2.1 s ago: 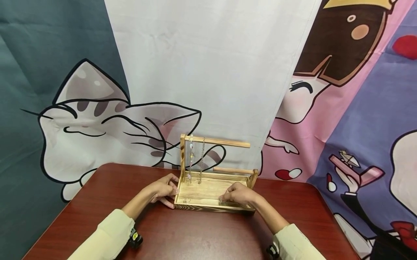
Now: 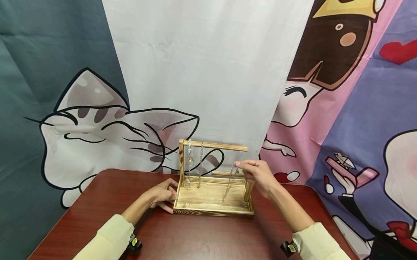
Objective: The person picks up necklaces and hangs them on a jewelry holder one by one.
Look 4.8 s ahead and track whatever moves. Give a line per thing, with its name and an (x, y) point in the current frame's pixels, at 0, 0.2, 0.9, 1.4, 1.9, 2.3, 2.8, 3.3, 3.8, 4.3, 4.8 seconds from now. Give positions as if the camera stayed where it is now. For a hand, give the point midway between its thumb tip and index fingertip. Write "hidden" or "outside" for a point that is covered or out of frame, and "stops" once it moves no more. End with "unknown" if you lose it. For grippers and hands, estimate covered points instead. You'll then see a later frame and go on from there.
silver chain necklace with bar charm: (230, 183) (234, 175) (242, 160) (250, 146) (252, 153) (243, 159) (234, 162) (220, 163) (213, 161) stops
right hand: (235, 166) (237, 160) (247, 140) (257, 126) (255, 133) (245, 142) (234, 147) (221, 149) (211, 150) (210, 155) (212, 157)

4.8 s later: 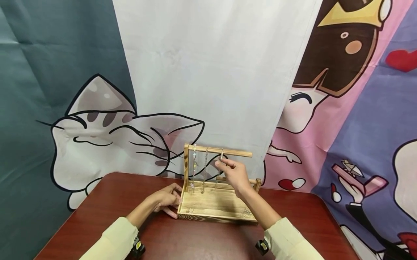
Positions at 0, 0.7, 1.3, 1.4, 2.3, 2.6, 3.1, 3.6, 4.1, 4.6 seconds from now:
thin necklace with small pendant: (190, 211) (190, 211) (190, 211) (190, 211) (190, 211) (190, 211) (190, 211) (192, 211) (194, 211) (201, 207)
right hand: (217, 161) (224, 168) (222, 173) (222, 173) (209, 190) (202, 197) (196, 206) (187, 211) (194, 209) (205, 206)

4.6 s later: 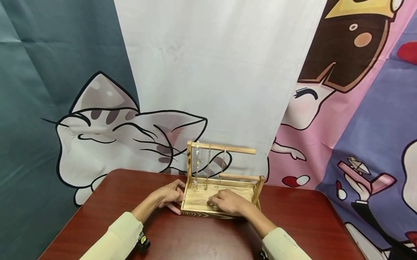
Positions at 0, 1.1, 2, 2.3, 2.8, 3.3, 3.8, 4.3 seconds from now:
thin necklace with small pendant: (205, 204) (213, 203) (213, 204) (210, 204) (209, 203) (209, 203) (212, 203) (217, 205)
right hand: (208, 203) (217, 196) (220, 203) (213, 204) (214, 202) (214, 199) (218, 202) (226, 199)

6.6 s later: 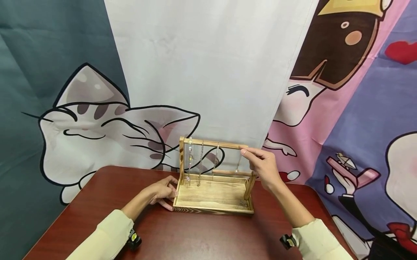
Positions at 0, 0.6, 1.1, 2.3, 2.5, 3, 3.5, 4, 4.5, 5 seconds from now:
thin necklace with small pendant: (238, 165) (250, 154) (244, 156) (234, 150) (231, 154) (226, 164) stops
right hand: (241, 150) (253, 136) (245, 141) (234, 131) (232, 136) (228, 150) (228, 158) (227, 170) (230, 178) (235, 186)

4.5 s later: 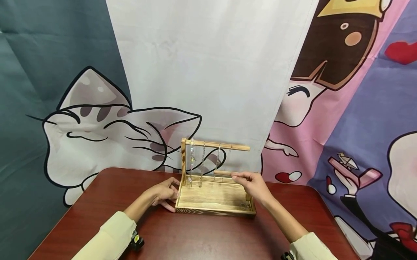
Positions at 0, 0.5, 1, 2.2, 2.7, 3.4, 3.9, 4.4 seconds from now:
fine silver chain necklace: (244, 206) (244, 206) (244, 206) (240, 204) (239, 201) (238, 194) (241, 187) (245, 179)
right hand: (232, 178) (236, 186) (239, 197) (242, 208) (241, 198) (238, 187) (243, 174) (247, 163)

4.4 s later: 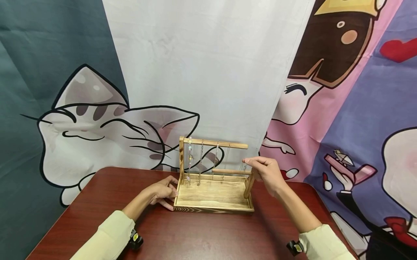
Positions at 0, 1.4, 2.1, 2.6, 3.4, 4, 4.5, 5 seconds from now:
fine silver chain necklace: (244, 177) (254, 149) (252, 144) (248, 144) (244, 141) (242, 155) (241, 164) (239, 166)
right hand: (245, 161) (260, 128) (256, 122) (251, 122) (247, 120) (243, 134) (241, 152) (240, 164)

